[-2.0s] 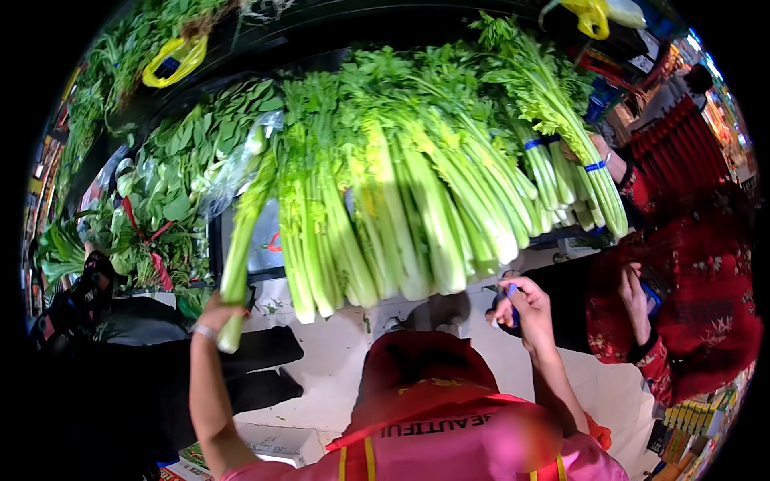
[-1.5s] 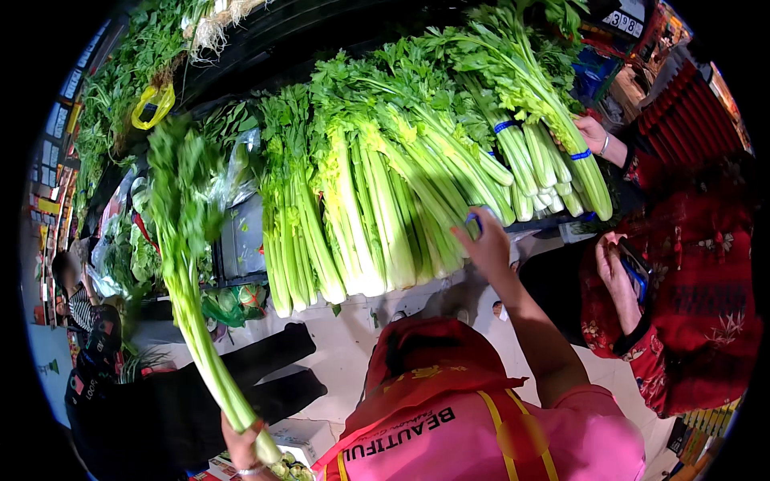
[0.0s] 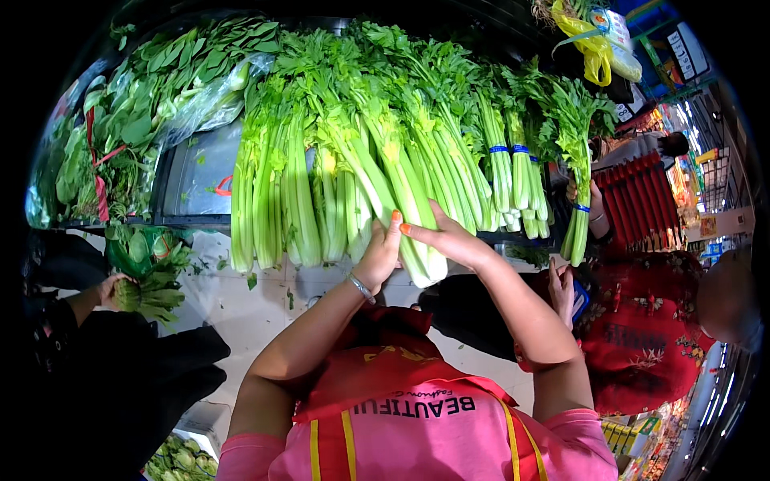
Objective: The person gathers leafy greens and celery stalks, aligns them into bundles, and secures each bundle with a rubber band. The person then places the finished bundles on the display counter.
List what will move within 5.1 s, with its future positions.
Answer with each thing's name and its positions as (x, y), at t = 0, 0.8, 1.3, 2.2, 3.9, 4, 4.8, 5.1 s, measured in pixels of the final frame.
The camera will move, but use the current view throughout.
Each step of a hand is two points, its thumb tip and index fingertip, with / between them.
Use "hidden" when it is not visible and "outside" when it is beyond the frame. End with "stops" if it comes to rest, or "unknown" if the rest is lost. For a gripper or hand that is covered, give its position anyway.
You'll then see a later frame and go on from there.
celery bundle: (387, 174) (418, 167) (425, 182) (371, 290) (331, 322) (332, 322) (360, 398) (309, 369)
blue tape roll: hidden hidden (520, 246) (390, 305) (364, 342) (365, 342) (367, 344) (344, 341)
left hand: (394, 212)/(395, 217) (416, 187)/(456, 168) (398, 240)/(417, 205) (397, 309)/(378, 272) (357, 348)/(329, 297) (358, 346)/(330, 297) (376, 419)/(356, 381) (360, 381)/(335, 347)
right hand: (405, 227)/(414, 205) (531, 232)/(507, 232) (533, 253)/(522, 221) (400, 306)/(396, 304) (365, 341)/(377, 347) (365, 341)/(378, 347) (404, 284)/(358, 320) (331, 303)/(325, 341)

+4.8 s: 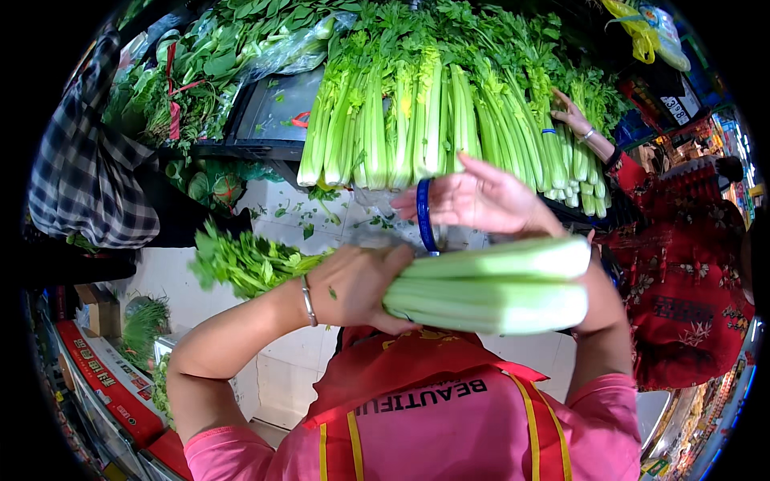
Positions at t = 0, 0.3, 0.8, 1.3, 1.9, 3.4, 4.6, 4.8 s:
celery bundle: (403, 286) (353, 264) (337, 188) (370, 214) (404, 297) (360, 188) (586, 229) (610, 234)
blue tape roll: (426, 216) (403, 206) (433, 224) (439, 220) (427, 192) (399, 179) hidden hidden
left hand: (413, 318)/(403, 265) (404, 288)/(387, 246) (357, 215)/(341, 193) (374, 248)/(362, 208) (398, 329)/(400, 267) (374, 203)/(361, 186) (564, 295)/(574, 297) (595, 271)/(610, 281)
right hand: (471, 156)/(421, 189) (400, 161)/(384, 202) (439, 248)/(434, 247) (447, 246)/(437, 236) (436, 232)/(389, 195) (383, 197)/(381, 194) (561, 324)/(565, 278) (579, 287)/(586, 267)

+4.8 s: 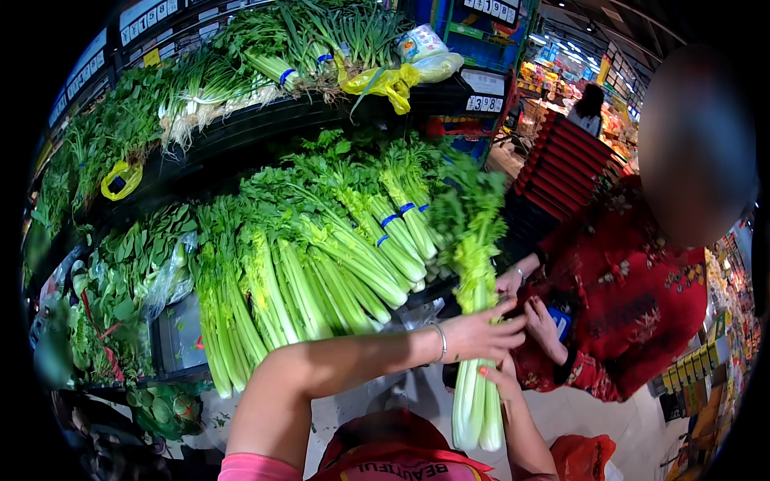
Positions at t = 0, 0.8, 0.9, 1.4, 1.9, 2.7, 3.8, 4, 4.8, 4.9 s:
celery bundle: (478, 301) (437, 211) (440, 211) (469, 209) (469, 209) (469, 209) (469, 209) (469, 209) hidden hidden
celery bundle: hidden (350, 252) (350, 252) (327, 265) (334, 267) (335, 282) (404, 329) (339, 347) (220, 445) (218, 447)
blue tape roll: hidden hidden hidden (423, 299) (405, 297) (392, 305) (419, 353) (426, 364) (268, 435) (267, 434)
left hand: (480, 350)/(501, 347) (340, 300)/(327, 283) (372, 289)/(346, 278) (355, 304)/(352, 291) (350, 287)/(347, 292) (345, 292)/(361, 295) (385, 341)/(404, 311) (319, 376)/(317, 337) (246, 455)/(241, 416) (245, 458)/(239, 418)
right hand: (479, 370)/(481, 341) (432, 220)/(442, 209) (443, 220)/(456, 211) (395, 299)/(407, 283) (377, 313)/(388, 299) (360, 328)/(368, 300) (488, 342)/(459, 345) (440, 362)/(426, 348) (284, 440)/(263, 426) (279, 436)/(263, 427)

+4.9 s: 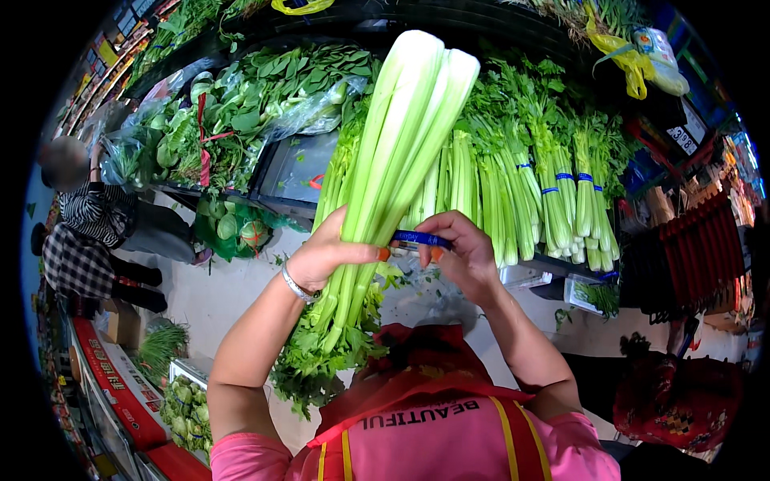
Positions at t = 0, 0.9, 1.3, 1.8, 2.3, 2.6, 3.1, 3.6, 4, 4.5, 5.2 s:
celery bundle: (375, 210) (378, 217) (379, 231) (372, 234) (341, 295) (297, 257) (301, 220) (322, 281) (315, 208) (312, 235) (291, 247)
blue tape roll: (421, 243) (416, 245) (411, 241) (402, 259) (390, 230) (339, 208) (372, 233) (364, 219) (356, 253) (370, 221) (348, 219)
left hand: (379, 255)/(395, 212) (389, 255)/(395, 207) (416, 256)/(389, 205) (391, 252)/(376, 209) (364, 320)/(372, 271) (341, 260)/(322, 225) (311, 252)/(290, 206) (341, 296)/(345, 264) (334, 230)/(305, 185) (321, 251)/(321, 211) (314, 260)/(305, 244)
right hand: (433, 253)/(423, 232) (426, 244)/(427, 242) (406, 229)/(408, 227) (404, 268)/(403, 260) (402, 196)/(367, 218) (351, 197)/(339, 222) (370, 254)/(368, 257) (372, 164)/(335, 203) (352, 261)/(350, 272) (336, 242)/(349, 247) (329, 244)/(332, 243)

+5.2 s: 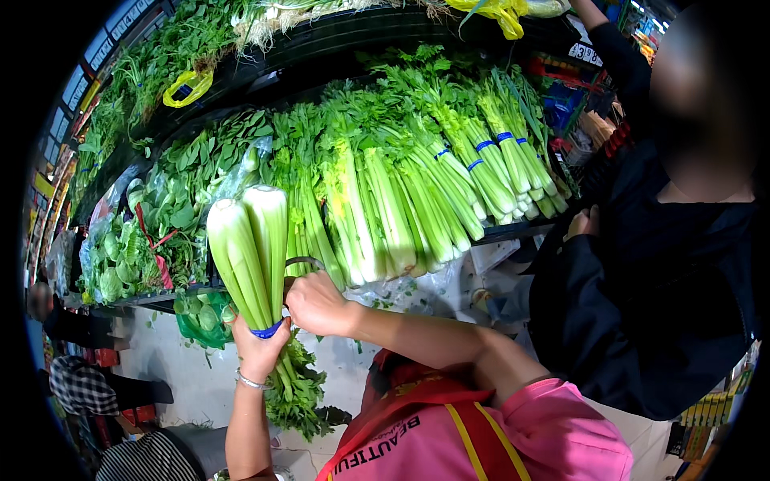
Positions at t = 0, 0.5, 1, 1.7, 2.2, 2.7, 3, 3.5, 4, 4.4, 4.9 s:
celery bundle: (265, 319) (295, 286) (412, 131) (495, 132) stops
thick celery head: hidden hidden hidden (351, 187) (354, 195) (340, 183) (317, 198) (338, 210) (344, 208) (295, 227) (397, 213)
blue tape roll: (303, 273) (365, 264) (470, 149) (532, 157) hidden hidden hidden hidden (408, 253) hidden hidden
slim celery stalk: hidden hidden hidden (387, 203) (397, 188) (388, 179) (386, 180) (367, 203) (374, 204) (416, 189) (410, 194)
left hand: (288, 322)/(276, 310) (313, 294)/(317, 281) (396, 196)/(416, 160) (369, 248)/(358, 222) (386, 262)/(348, 239) (356, 252)/(332, 242) (317, 239)/(328, 236) (348, 253)/(360, 244) (357, 255)/(368, 248) (295, 268)/(322, 248) (408, 298)/(400, 277)
right hand: (296, 301)/(298, 299) (365, 279)/(349, 262) (440, 181)/(450, 153) (495, 148)/(512, 148) (406, 237)/(416, 226) (389, 209)/(396, 210) (395, 203)/(396, 206) (367, 245)/(378, 233) (368, 223)/(387, 229) (423, 215)/(442, 199) (396, 225)/(389, 221)

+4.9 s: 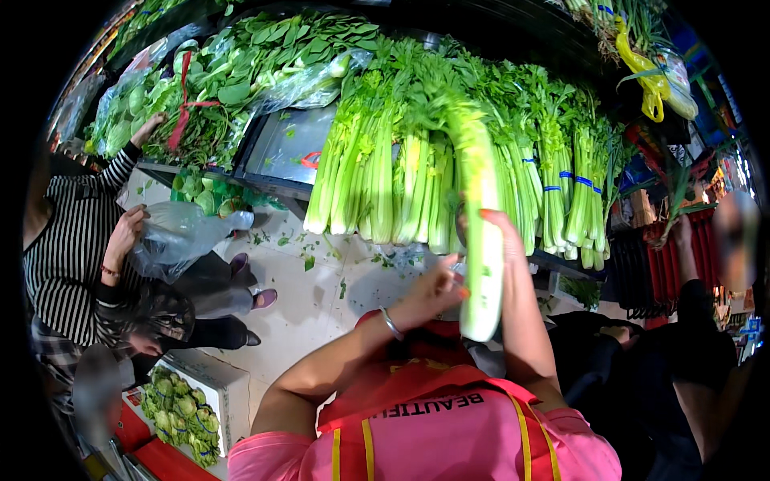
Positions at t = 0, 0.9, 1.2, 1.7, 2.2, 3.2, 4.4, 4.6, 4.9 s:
thick celery head: (479, 198) (560, 208) (568, 221) (577, 235) (590, 236) (586, 247) (449, 187) (428, 219) (402, 152)
blue tape roll: hidden (528, 238) (536, 240) (546, 243) (558, 246) (555, 250) (504, 240) (493, 238) (473, 212)
loose celery stalk: hidden hidden hidden (431, 177) (414, 183) (439, 192) (418, 236) stops
left hand: (452, 282)/(449, 257) (381, 229)/(394, 242) (445, 231)/(451, 247) (439, 219)/(429, 222) (390, 255)/(425, 277) (421, 232)/(438, 245) (476, 213)/(540, 225) (427, 218)/(454, 203) (407, 199)/(417, 149)
right hand: (481, 212)/(467, 201) (577, 247)/(539, 209) (585, 253)/(544, 214) (593, 255)/(556, 216) (605, 261)/(570, 221) (599, 270)/(574, 225) (477, 272)/(453, 232) (514, 215)/(469, 217) (508, 207)/(475, 181)

